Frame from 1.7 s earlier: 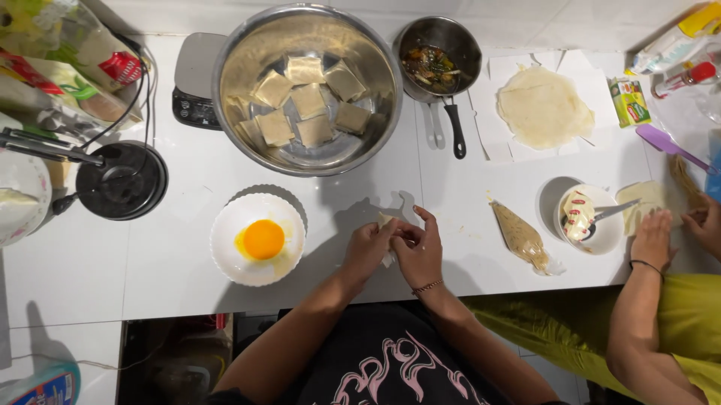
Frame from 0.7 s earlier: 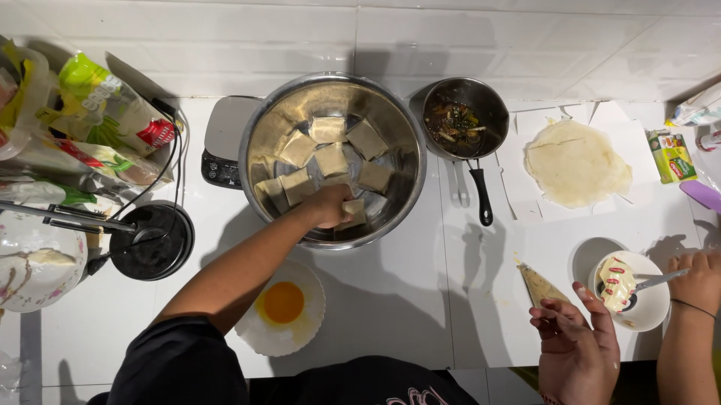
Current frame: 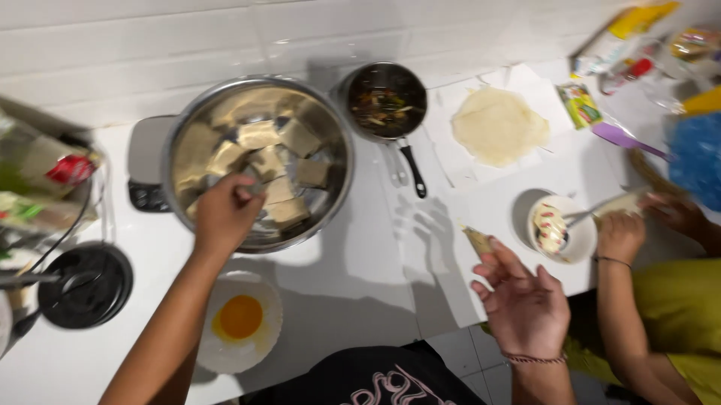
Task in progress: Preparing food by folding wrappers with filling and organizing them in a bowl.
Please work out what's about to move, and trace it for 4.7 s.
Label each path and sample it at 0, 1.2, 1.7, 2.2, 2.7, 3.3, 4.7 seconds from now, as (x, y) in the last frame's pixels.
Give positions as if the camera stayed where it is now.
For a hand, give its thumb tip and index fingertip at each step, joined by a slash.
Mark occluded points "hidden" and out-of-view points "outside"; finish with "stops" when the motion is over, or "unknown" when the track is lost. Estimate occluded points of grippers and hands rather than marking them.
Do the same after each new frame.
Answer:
thin round pastry wrapper: hidden (483, 125) (517, 109) (574, 66) (454, 285) (363, 271) (387, 299)
right hand: (539, 268)/(496, 245) (498, 117)/(490, 86) (540, 84)/(528, 57) (601, 44)/(596, 18) (498, 266)/(488, 236) (399, 280)/(411, 259) (417, 302)/(428, 244)

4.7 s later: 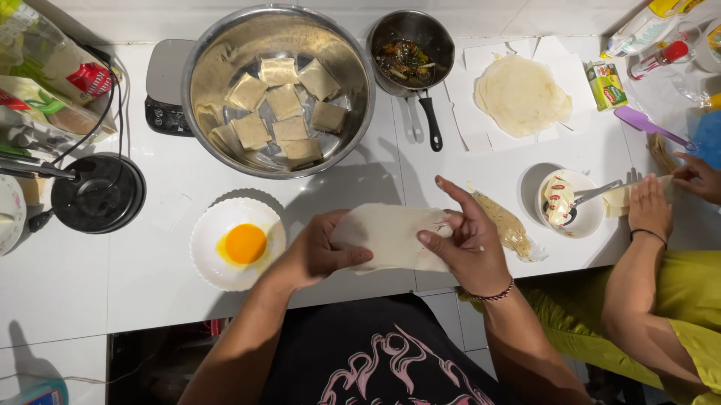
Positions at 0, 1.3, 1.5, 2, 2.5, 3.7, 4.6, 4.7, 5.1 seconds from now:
thin round pastry wrapper: (392, 236) (377, 242) stops
piping bag of brown filling: (506, 226) (498, 220) (499, 223) (534, 243) (438, 222) (403, 229) (412, 231) (415, 230) (428, 229)
left hand: (375, 253)/(373, 238) (341, 252)/(326, 233) (341, 253)/(327, 235) (339, 254)/(329, 235) (341, 243)/(337, 230) (351, 246)/(344, 227) (356, 251)/(348, 227) stops
right hand: (422, 238)/(440, 183) (544, 213)/(535, 242) (551, 226)/(539, 247) (555, 228)/(537, 224) (497, 202)/(471, 212) (444, 204)/(433, 226) (456, 211)/(448, 229) (458, 209)/(451, 228) (469, 208)/(467, 223)

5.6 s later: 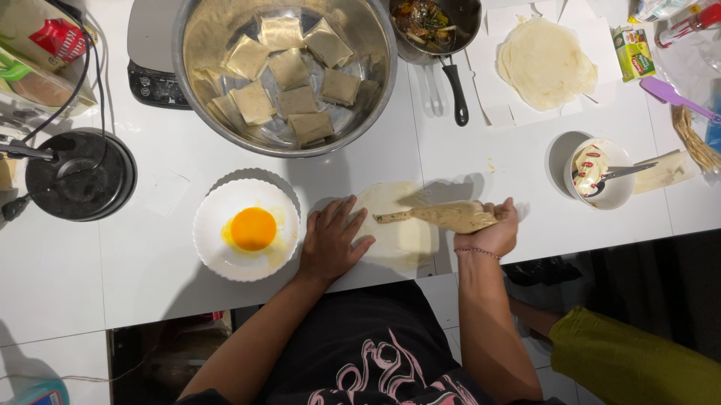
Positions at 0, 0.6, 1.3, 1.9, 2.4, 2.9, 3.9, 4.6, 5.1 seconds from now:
piping bag of brown filling: (455, 216) (429, 224) (455, 220) (426, 231) (443, 228) (459, 223) (518, 190) stops
mayonnaise packet with red print: (589, 169) (589, 169) (589, 169) (589, 169) (589, 169) (589, 169) (586, 159) (531, 209) (411, 219)
right hand: (513, 202)/(502, 216) (480, 206)/(470, 228) (513, 208)/(503, 226) (478, 215)/(469, 236) (493, 212)/(491, 224) (510, 207)/(507, 217) (575, 166)/(597, 165) (490, 208)/(510, 186) (424, 224)/(425, 214)

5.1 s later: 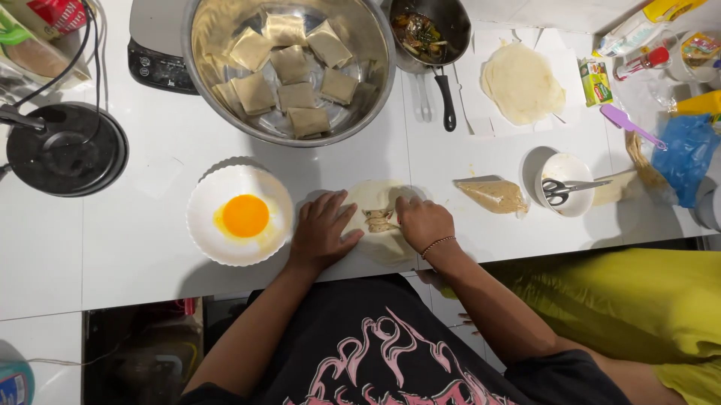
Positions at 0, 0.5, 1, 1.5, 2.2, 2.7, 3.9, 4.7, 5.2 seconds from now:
mayonnaise packet with red print: (397, 214) (392, 215) (393, 217) (392, 219) (405, 218) (542, 193) (563, 194) stops
white bowl with egg yolk: (240, 215) (240, 215) (240, 215) (240, 215) (240, 215) (240, 215) (414, 221) (508, 153) (516, 167)
left hand: (362, 231)/(354, 206) (361, 231)/(355, 206) (361, 231)/(355, 206) (387, 235)/(390, 211) (387, 221)/(386, 218) (393, 214)/(389, 222) (314, 246)/(290, 212) (326, 239)/(309, 211) (343, 199)/(339, 169)
right hand: (407, 220)/(409, 211) (403, 213)/(406, 210) (407, 211)/(410, 211) (398, 233)/(407, 213) (400, 228)/(414, 214) (522, 196)/(542, 191) (456, 234)/(459, 199) (530, 183)/(555, 169) (470, 198)/(485, 166)

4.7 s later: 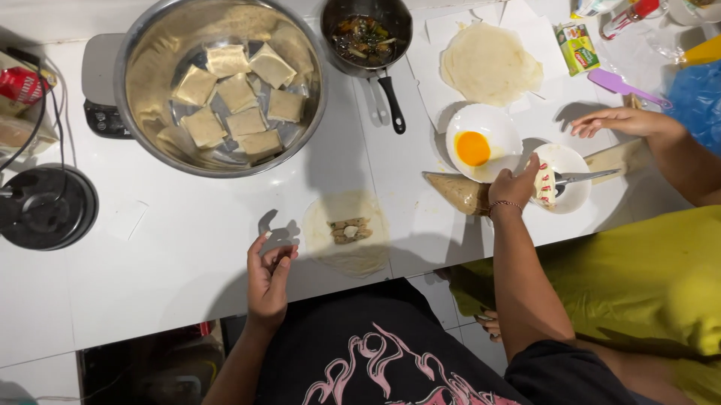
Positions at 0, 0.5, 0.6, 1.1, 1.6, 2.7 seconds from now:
white bowl with egg yolk: (483, 143) (481, 160) stops
left hand: (284, 261)/(266, 235) (300, 218)/(289, 190) (308, 207)/(298, 177) (250, 242)/(260, 236) (299, 215)/(285, 196) (317, 216)/(313, 170)
right hand: (511, 172)/(536, 153) (429, 201)/(439, 167) (383, 204)/(387, 163) (438, 239)/(432, 221) (391, 213)/(398, 176) (369, 207)/(367, 168)

